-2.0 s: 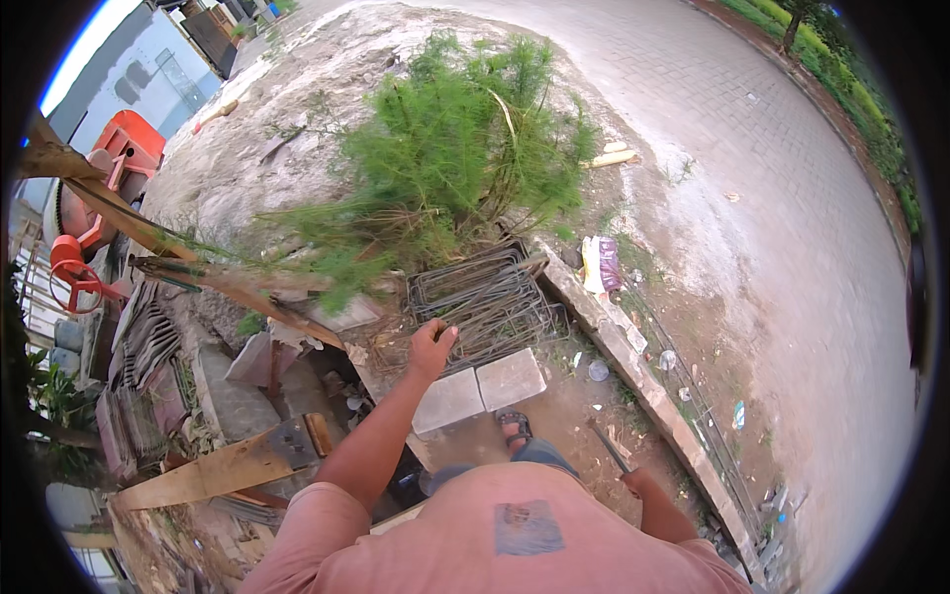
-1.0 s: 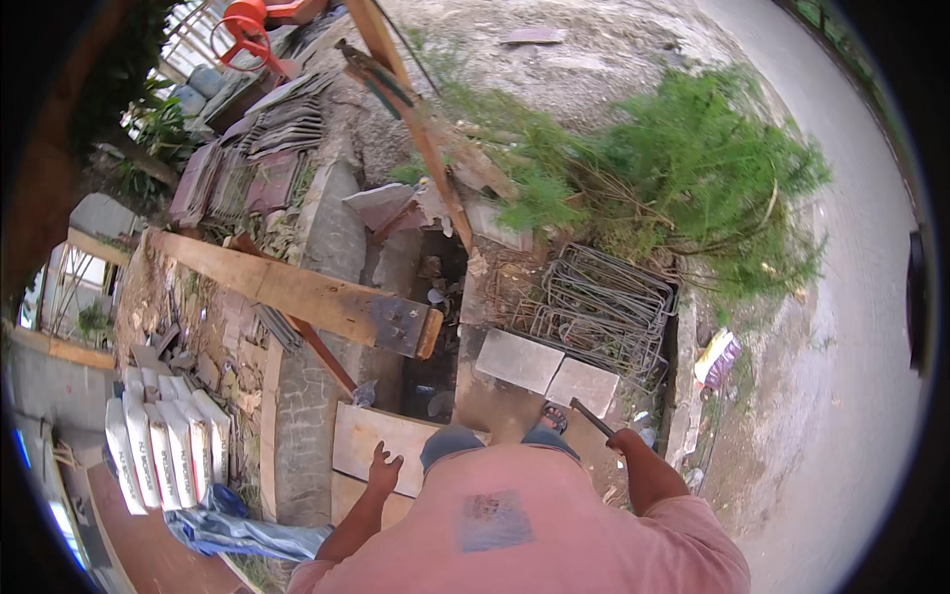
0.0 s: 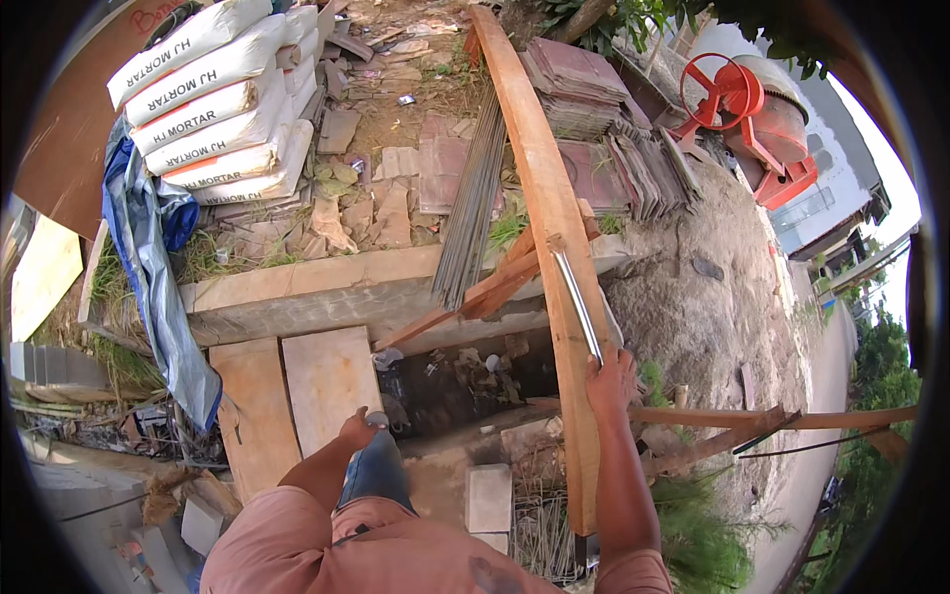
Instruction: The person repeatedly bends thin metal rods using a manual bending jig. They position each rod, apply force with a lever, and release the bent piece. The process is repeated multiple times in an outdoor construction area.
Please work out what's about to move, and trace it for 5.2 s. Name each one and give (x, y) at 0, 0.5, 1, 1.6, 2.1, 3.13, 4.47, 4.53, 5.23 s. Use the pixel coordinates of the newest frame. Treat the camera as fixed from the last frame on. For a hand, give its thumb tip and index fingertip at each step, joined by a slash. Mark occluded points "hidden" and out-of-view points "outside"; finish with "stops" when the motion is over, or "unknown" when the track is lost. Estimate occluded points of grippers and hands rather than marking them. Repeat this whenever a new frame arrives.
steel pipe bending lever: (579, 306) (576, 329) (575, 335) (570, 333) (572, 321) (566, 311) (563, 322) (560, 317) (486, 424)
thin steel rod: hidden hidden hidden (433, 318) (411, 245) (354, 255) (400, 236) (395, 233) (465, 320)
left hand: (378, 425)/(363, 408) (413, 324)/(410, 322) (424, 301)/(419, 305) (407, 446)/(398, 444) (381, 338)/(386, 348) (279, 390)/(279, 394) (303, 354)/(310, 373) (309, 357)/(317, 372) (444, 414)/(449, 432)
right hand: (588, 363)/(609, 348) (570, 373)/(604, 346) (567, 380)/(603, 350) (562, 374)/(597, 350) (561, 354)/(596, 337) (556, 344)/(590, 330) (563, 340)/(581, 334) (563, 347)/(580, 343) (457, 456)/(463, 455)

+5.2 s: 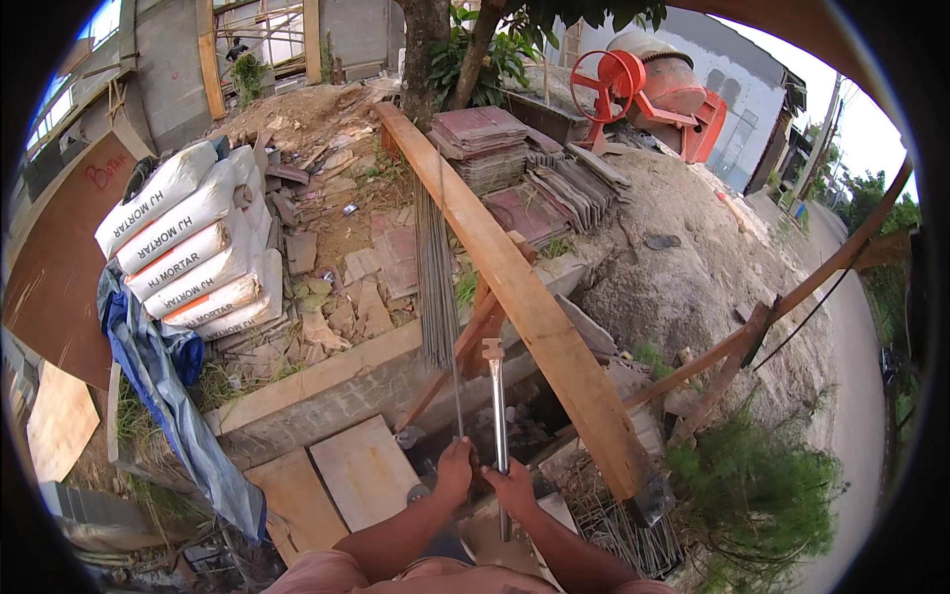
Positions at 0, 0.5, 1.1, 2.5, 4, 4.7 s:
steel pipe bending lever: (500, 434) (696, 527) (706, 588) (690, 571) (699, 586) (682, 531)
thin steel rod: (453, 356) (635, 473) (625, 481) (615, 423) (611, 451) (622, 472)
left hand: (463, 439)/(473, 453) (643, 554)/(633, 564) (616, 520)/(611, 528) (622, 424)/(603, 396) (611, 423)/(592, 398) (614, 429)/(596, 402)
right hand: (485, 469)/(492, 468) (679, 564)/(685, 562) outside outside outside (698, 544)/(706, 542)

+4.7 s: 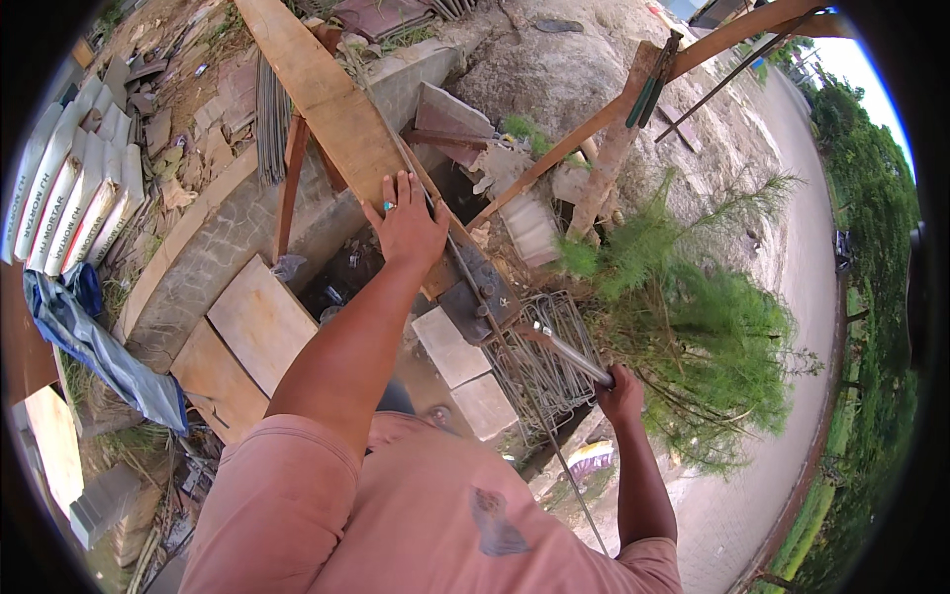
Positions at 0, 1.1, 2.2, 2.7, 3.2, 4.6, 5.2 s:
steel pipe bending lever: (576, 358) (572, 310) (589, 312) hidden hidden (532, 384) (508, 404)
thin steel rod: (462, 266) (458, 264) (471, 262) hidden hidden (461, 259) (487, 242)
right hand: (599, 380)/(610, 379) (639, 300)/(641, 295) (651, 297)/(652, 292) (637, 269)/(644, 264) unknown

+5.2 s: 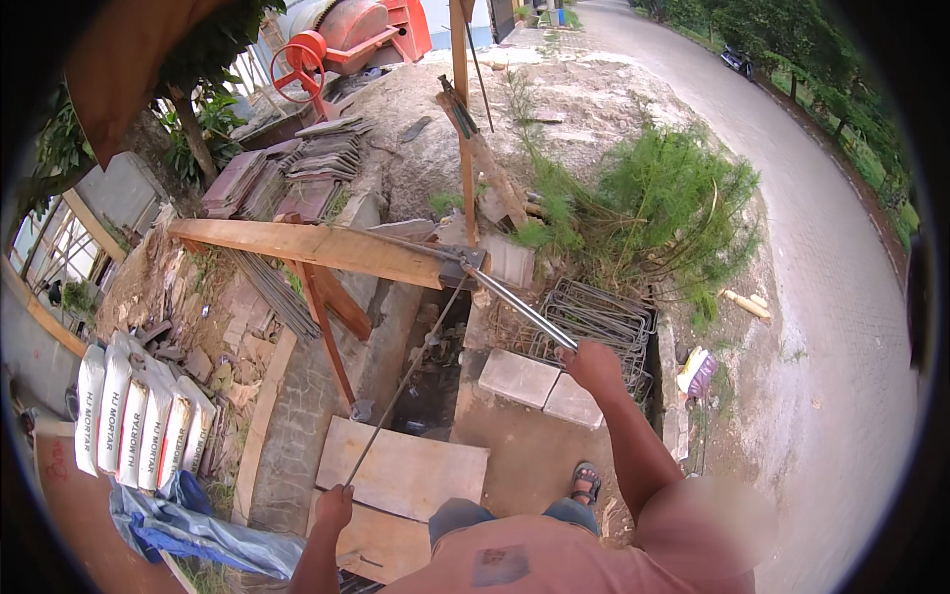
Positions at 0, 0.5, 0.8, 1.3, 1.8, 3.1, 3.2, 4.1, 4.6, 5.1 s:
steel pipe bending lever: (527, 312) (540, 283) (591, 162) (568, 233) (589, 272) (558, 265) (561, 265) (549, 275) (559, 272) (556, 270)
thin steel rod: (451, 257) (439, 211) (373, 162) (427, 260) (464, 302) (444, 265) stops
left hand: (348, 486)/(340, 492) (357, 456)/(351, 474) (353, 483)/(360, 503) (419, 519)/(425, 538) (439, 479)/(434, 484) (362, 355)/(358, 367) stops
right hand: (559, 354)/(576, 357) (567, 328)/(575, 319) (629, 229)/(636, 218) (605, 269)/(620, 268) (621, 310)/(634, 311) (586, 316)/(599, 317) stops

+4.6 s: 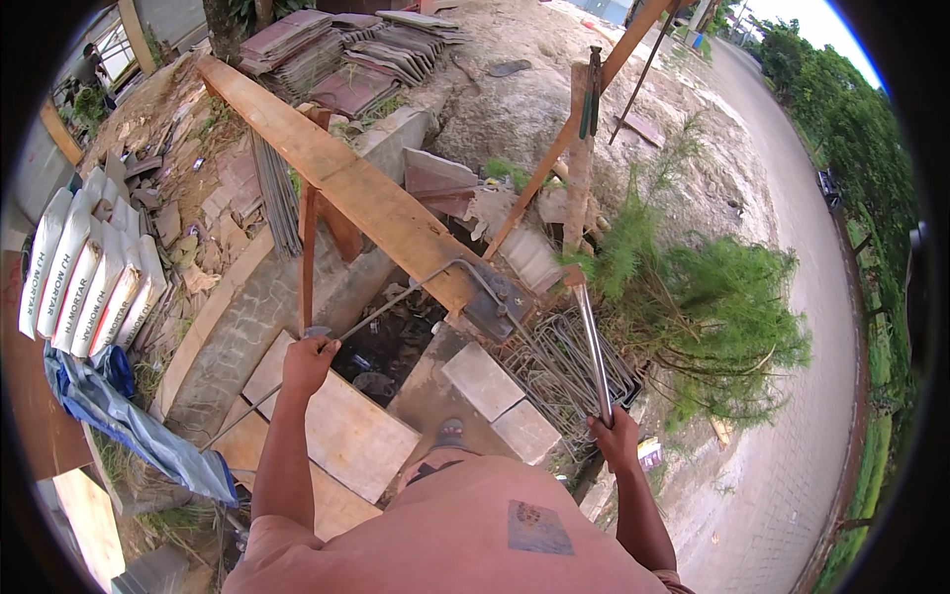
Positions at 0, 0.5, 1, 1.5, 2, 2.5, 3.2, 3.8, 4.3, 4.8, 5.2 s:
steel pipe bending lever: (595, 353) (593, 348) (589, 352) (589, 341) (592, 297) (590, 302) (560, 270) (583, 296) (571, 353) (564, 355) (575, 367)
thin steel rod: (478, 278) (477, 278) (476, 277) (479, 278) (480, 279) (479, 282) (464, 275) (498, 300) (498, 309) (498, 304) (493, 299)
left hand: (337, 341)/(328, 348) (336, 341)/(325, 350) (333, 334)/(321, 342) (333, 334)/(323, 339) (330, 341)/(319, 347) (329, 342)/(320, 346) (624, 511)/(632, 482) (542, 544)/(532, 536) (409, 492)/(402, 499) (403, 507)/(394, 518) (374, 480)/(363, 489)
right hand: (591, 419)/(605, 425) (591, 418)/(605, 425) (592, 419)/(607, 424) (635, 367)/(645, 366) (632, 282)/(631, 276) (629, 286)/(629, 281) (605, 262)/(605, 260) (625, 308)/(624, 301) (592, 371)/(603, 366) (603, 392)/(617, 390) (602, 411)/(622, 417)

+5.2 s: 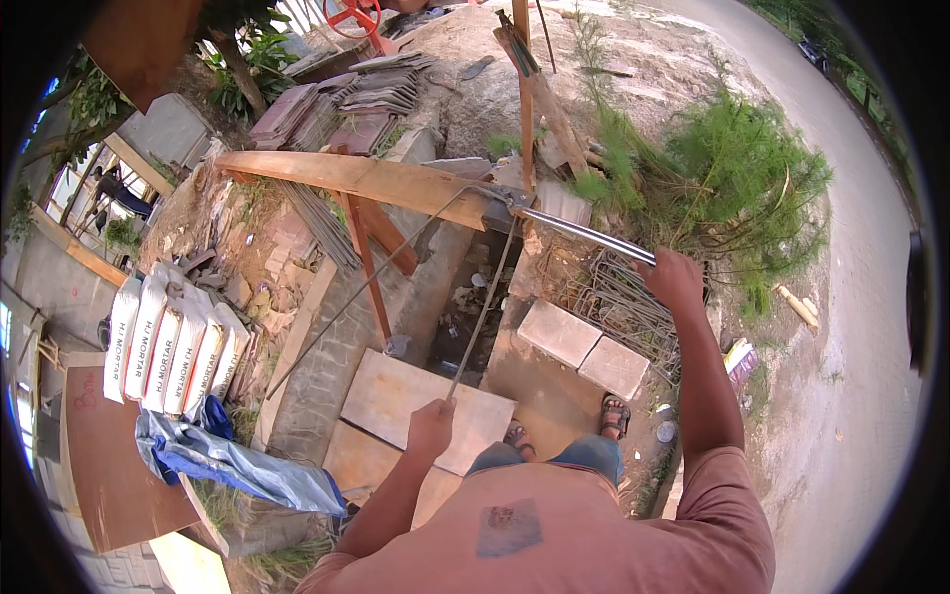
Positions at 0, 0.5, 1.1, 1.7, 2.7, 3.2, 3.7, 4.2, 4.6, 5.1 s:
steel pipe bending lever: (594, 236) (578, 262) (591, 262) (595, 263) (515, 255) (609, 258) (625, 270) (642, 212) (608, 148) (564, 215)
thin steel rod: (494, 195) (488, 197) (493, 194) (474, 196) outside outside (286, 42) outside (283, 126) (266, 310)
left hand: (452, 400)/(446, 419) (400, 372)/(390, 383) (406, 374)/(396, 387) (360, 353)/(357, 350) (412, 290)/(431, 307) (471, 294)/(467, 270) (240, 70)/(242, 66) outside (307, 90)/(289, 78) (273, 265)/(272, 277)
right hand: (636, 266)/(660, 269) (619, 306)/(641, 316) (627, 308)/(648, 317) (630, 319)/(652, 330) (483, 334)/(481, 332) (527, 308)/(524, 312) (567, 326)/(574, 336) (602, 244)/(601, 247) (577, 191)/(582, 185) (550, 265)/(560, 257)

